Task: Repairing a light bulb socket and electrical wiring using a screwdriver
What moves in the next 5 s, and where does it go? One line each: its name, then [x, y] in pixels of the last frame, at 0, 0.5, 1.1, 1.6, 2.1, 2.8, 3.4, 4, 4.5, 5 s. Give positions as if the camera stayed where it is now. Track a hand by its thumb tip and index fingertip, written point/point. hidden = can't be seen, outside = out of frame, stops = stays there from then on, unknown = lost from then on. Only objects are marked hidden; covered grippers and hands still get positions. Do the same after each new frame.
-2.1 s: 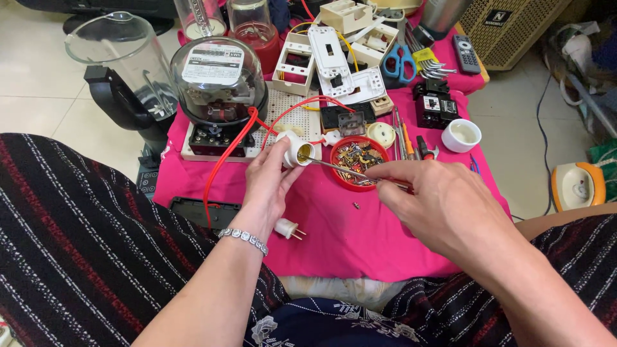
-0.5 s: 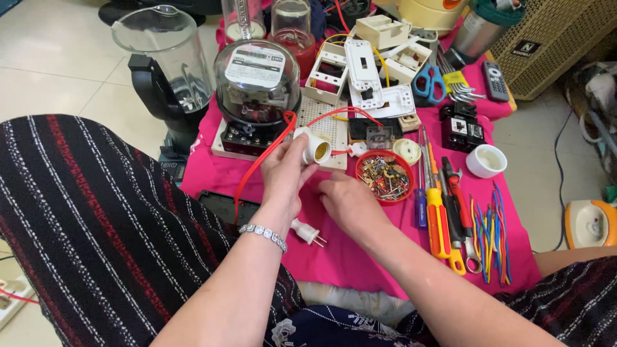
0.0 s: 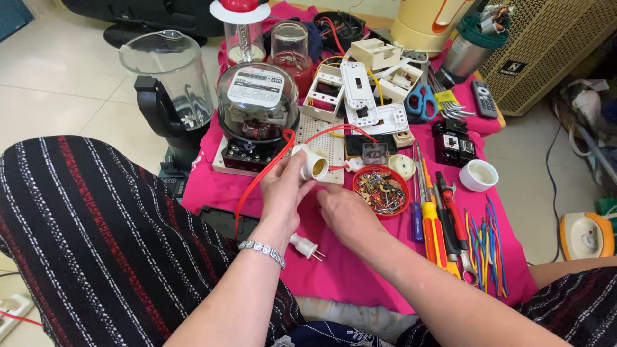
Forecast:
long red-handled screwdriver: hidden hidden hidden hidden [333, 214] [369, 271] hidden hidden hidden [374, 265]
right hand: [327, 208]/[326, 207] [326, 207]/[320, 198] [318, 206]/[320, 201] [318, 206]/[321, 204] [336, 219]/[338, 218] [329, 215]/[327, 200] [326, 217]/[323, 204] [326, 213]/[326, 199] stops

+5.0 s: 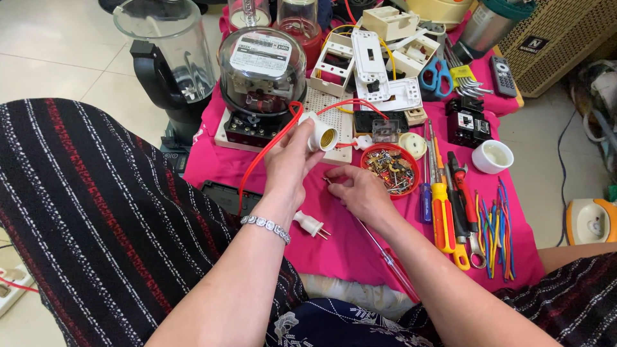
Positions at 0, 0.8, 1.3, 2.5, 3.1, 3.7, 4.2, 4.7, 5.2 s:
white light bulb socket: [319, 134] [314, 139] [312, 138] [317, 136] [316, 137] [317, 137] [314, 137] [319, 147] [316, 136]
long red-handled screwdriver: [378, 246] [366, 242] hidden [437, 250] [443, 256] [376, 216] [327, 187] [323, 173] [321, 180]
small metal screw: [326, 178] [325, 167] hidden [317, 192] [318, 191] [318, 190] [321, 181] [317, 168] [316, 176]
left hand: [313, 121]/[308, 128] [306, 126]/[303, 134] [306, 123]/[300, 131] [309, 121]/[305, 128] [309, 122]/[305, 129] [308, 122]/[304, 129] [306, 123]/[301, 130] [303, 134]/[308, 147] [300, 122]/[305, 134]
right hand: [331, 190]/[329, 177] [331, 181]/[327, 168] [317, 195]/[310, 185] [327, 201]/[320, 191] [327, 199]/[319, 191] [325, 198]/[317, 189] [329, 191]/[324, 180] [326, 177]/[327, 172] [326, 187]/[327, 181]

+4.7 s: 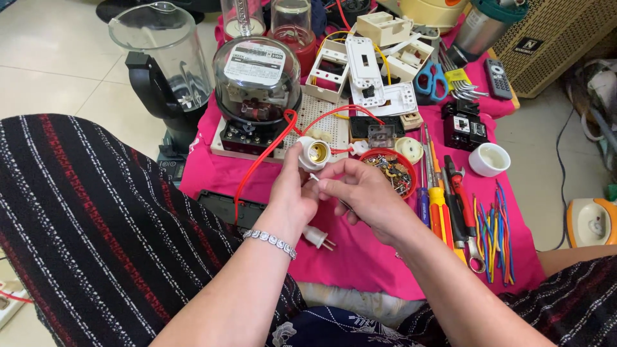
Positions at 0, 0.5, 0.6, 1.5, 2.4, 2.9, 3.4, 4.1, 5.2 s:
white light bulb socket: [313, 153] [310, 143] [310, 142] [313, 143] [315, 145] [316, 144] [317, 143] [310, 139] [302, 141]
long red-handled screwdriver: [317, 179] [313, 188] [313, 190] [313, 197] [313, 197] [313, 192] [449, 252] [319, 186] [338, 198]
small metal screw: [311, 174] [310, 183] [310, 184] [310, 189] [310, 190] [311, 188] [311, 190] [314, 178] hidden
left hand: [297, 141]/[303, 154] [294, 129]/[300, 141] [295, 129]/[300, 139] [297, 131]/[303, 141] [301, 131]/[304, 138] [300, 129]/[301, 139] [304, 130]/[304, 139] [294, 127]/[295, 136] [288, 129]/[289, 135]
right hand: [320, 184]/[322, 179] [321, 193]/[321, 188] [320, 194]/[318, 184] [322, 199]/[315, 186] [323, 200]/[314, 190] [321, 196]/[312, 186] [327, 198]/[315, 189] [326, 190]/[318, 177] [339, 203]/[341, 196]

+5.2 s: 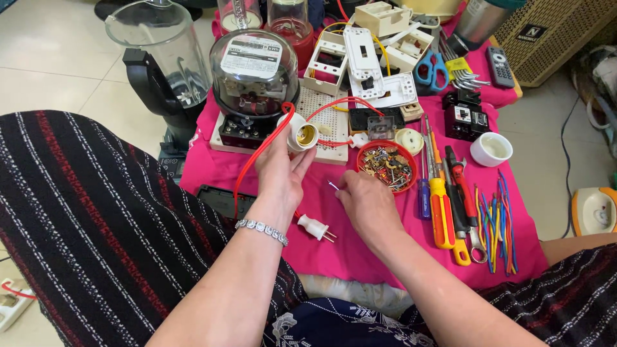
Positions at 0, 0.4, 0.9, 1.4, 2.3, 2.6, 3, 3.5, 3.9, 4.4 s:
white light bulb socket: [301, 134] [322, 139] [329, 144] [349, 159] [349, 160] [350, 162] [346, 167] [349, 164] [351, 166] [358, 156]
long red-handled screwdriver: [335, 188] [417, 221] stops
left hand: [287, 122]/[288, 128] [308, 122]/[310, 131] [317, 126]/[316, 134] [342, 146]/[338, 153] [341, 152]/[341, 151] [341, 155]/[342, 152] [338, 155]/[342, 158] [337, 153]/[343, 156] [346, 158]/[347, 158] [329, 155]/[330, 151]
right hand: [340, 195]/[342, 188] [353, 175]/[353, 165] [392, 186]/[391, 179] [341, 171]/[357, 153] [348, 173]/[360, 152] [349, 176]/[356, 153] [345, 181]/[352, 157] [347, 178]/[353, 157] [348, 179]/[353, 156] [371, 159]/[366, 150]

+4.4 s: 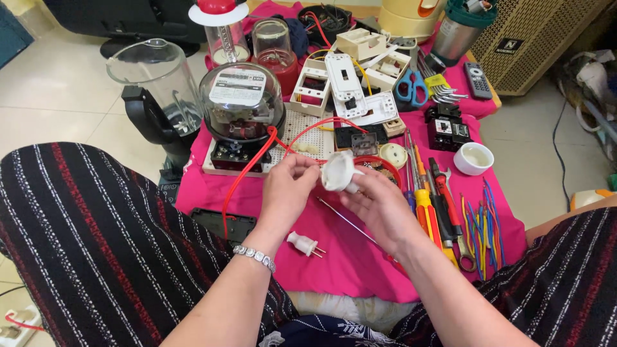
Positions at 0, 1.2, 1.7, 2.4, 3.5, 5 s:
left hand: [315, 172]/[316, 168] [330, 168]/[331, 166] [329, 168]/[328, 167] [330, 170]/[330, 168] [331, 168]/[330, 163] [331, 164]/[335, 158]
right hand: [353, 175]/[350, 166] [357, 173]/[348, 180] [355, 173]/[344, 181] [354, 176]/[344, 184] [357, 172]/[346, 177] [357, 170]/[348, 169]

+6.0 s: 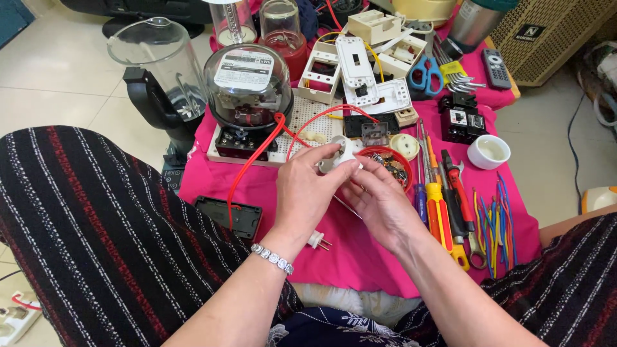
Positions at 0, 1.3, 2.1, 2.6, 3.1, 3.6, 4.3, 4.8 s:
white light bulb socket: [339, 156] [336, 156] [298, 154] [290, 154] stops
long red-handled screwdriver: [353, 210] hidden [383, 236] [382, 229] [391, 193] [358, 188] [353, 188] [353, 188]
left hand: [356, 166]/[339, 147] [344, 168]/[339, 150] [285, 145]/[294, 146] [277, 147]/[292, 152] [275, 147]/[287, 153] [278, 148]/[290, 154] stops
right hand: [350, 170]/[352, 155] [330, 178]/[345, 162] [403, 263]/[405, 245] [398, 247]/[393, 241] [429, 216]/[412, 218] [379, 205]/[374, 198] [372, 206]/[367, 198] [370, 206]/[369, 198]

